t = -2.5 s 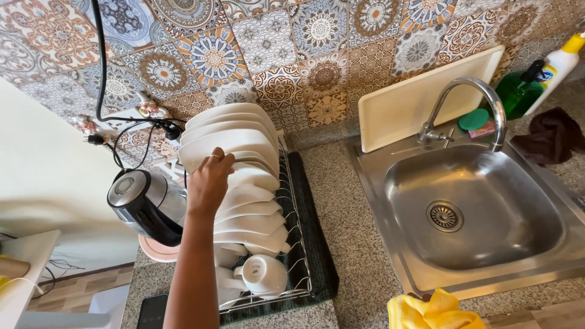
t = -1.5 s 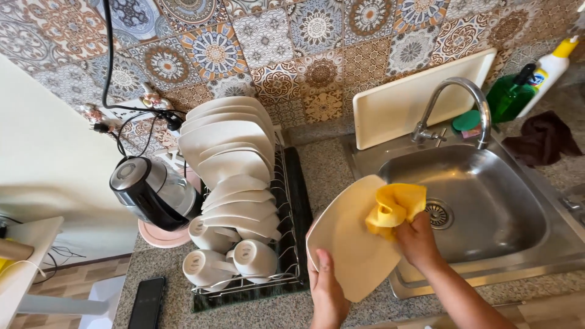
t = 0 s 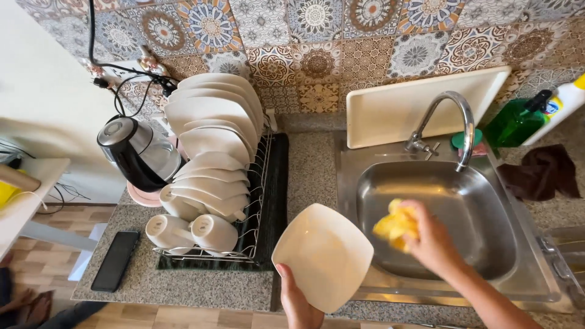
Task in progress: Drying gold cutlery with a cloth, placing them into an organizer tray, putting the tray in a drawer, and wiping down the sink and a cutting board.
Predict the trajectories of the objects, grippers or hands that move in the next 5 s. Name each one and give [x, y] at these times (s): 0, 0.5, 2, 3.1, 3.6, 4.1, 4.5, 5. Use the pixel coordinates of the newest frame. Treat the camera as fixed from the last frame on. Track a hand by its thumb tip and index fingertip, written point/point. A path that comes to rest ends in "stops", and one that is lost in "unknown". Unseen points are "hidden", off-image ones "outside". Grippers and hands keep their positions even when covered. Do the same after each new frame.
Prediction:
white square plate: [323, 257] [335, 257] [352, 261] [323, 257] [344, 268] [345, 269] [277, 174] [220, 140]
yellow cloth: [396, 226] [331, 249] [340, 269] [360, 244] [344, 251] [383, 263] [377, 281] [369, 276]
left hand: [276, 266]/[294, 248] [292, 267]/[313, 245] [306, 271]/[321, 257] [283, 263]/[290, 259] [312, 268]/[315, 265] [301, 264]/[312, 257] [245, 180]/[262, 170] [216, 140]/[232, 137]
right hand: [406, 239]/[400, 211] [323, 289]/[303, 262] [336, 282]/[325, 261] [365, 244]/[358, 227] [347, 259]/[340, 237] [373, 257]/[364, 258] [372, 275]/[364, 267] [368, 275]/[364, 268]

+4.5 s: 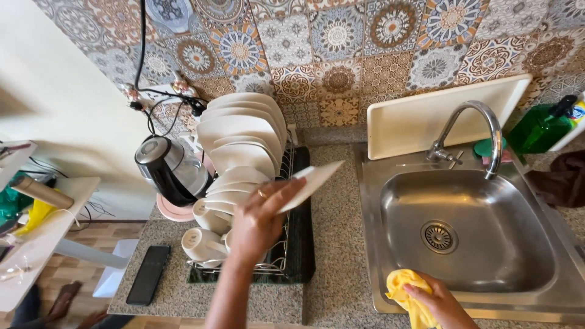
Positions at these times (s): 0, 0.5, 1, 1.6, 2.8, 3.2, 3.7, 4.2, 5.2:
white square plate: [306, 186] [247, 155] [249, 161] [247, 163] [241, 169] stops
yellow cloth: [409, 294] [399, 289] [392, 294] [392, 301] [396, 315] outside outside outside hidden
left hand: [281, 192]/[298, 182] [246, 155]/[261, 152] [257, 160]/[261, 159] [256, 164]/[255, 149] [321, 284]/[323, 285] [361, 306]/[362, 305] outside outside outside
right hand: [404, 287]/[394, 279] [398, 288]/[393, 281] [390, 292]/[384, 286] [388, 300]/[381, 294] [413, 290]/[399, 292] [429, 320]/[423, 316] outside outside outside

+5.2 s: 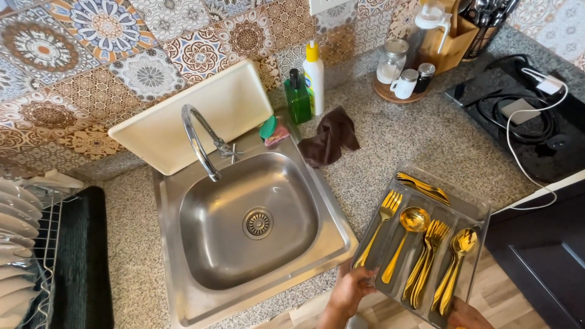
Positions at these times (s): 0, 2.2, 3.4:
yellow cloth: hidden [530, 304] [493, 241]
clear organizer tray with gold cutlery: [422, 245] [422, 259] [414, 176]
right hand: [448, 306]/[435, 293] [528, 284]/[485, 257] [513, 207]/[504, 206]

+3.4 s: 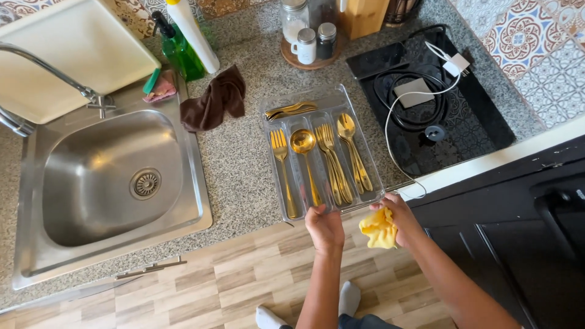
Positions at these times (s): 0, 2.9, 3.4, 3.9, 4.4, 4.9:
yellow cloth: [378, 228] [342, 132] stops
clear organizer tray with gold cutlery: [318, 154] [334, 291] [339, 292] [354, 277] [356, 255] [341, 246]
right hand: [381, 198]/[382, 196] [400, 289]/[387, 267] [407, 276]/[397, 257] [390, 255]/[388, 229] [388, 227]/[378, 202] [368, 220]/[366, 199]

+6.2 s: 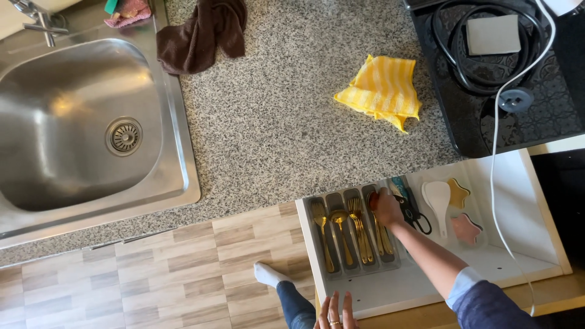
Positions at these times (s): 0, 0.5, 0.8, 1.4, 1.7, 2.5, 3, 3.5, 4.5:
yellow cloth: [381, 90] [381, 90] [381, 90] [381, 90] [381, 90] [381, 90] [304, 196] [176, 311] [12, 275]
white drawer with wooden front: [434, 249] [434, 249] [434, 249] [430, 230] [428, 213] [390, 170] [390, 170] [390, 170] hidden
white charger cable: [495, 137] [495, 137] [495, 137] [505, 153] [497, 158] [501, 126] [501, 126] hidden hidden
left hand: [348, 311]/[348, 292] [349, 313]/[348, 293] [365, 312]/[356, 294] [389, 311]/[349, 270] [380, 279]/[339, 240] [365, 272]/[364, 252] [294, 312]/[285, 294] [145, 327]/[152, 328] [20, 273]/[22, 276]
right hand: [383, 204]/[378, 195] [380, 210]/[375, 194] [357, 281]/[346, 274] [469, 275]/[508, 252] [470, 270]/[505, 247] [382, 146]/[384, 117] [319, 192]/[311, 181] [171, 304]/[176, 311] outside

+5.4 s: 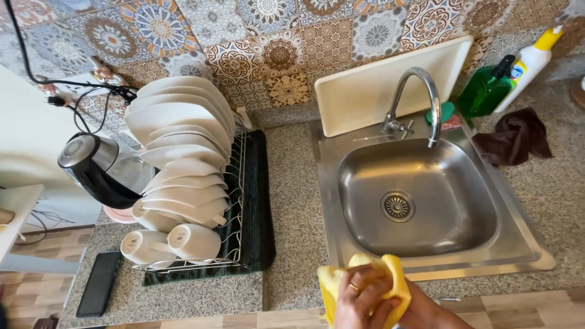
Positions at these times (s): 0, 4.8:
yellow cloth: [364, 289] [576, 209]
right hand: [375, 288]/[349, 299] outside/[582, 211]

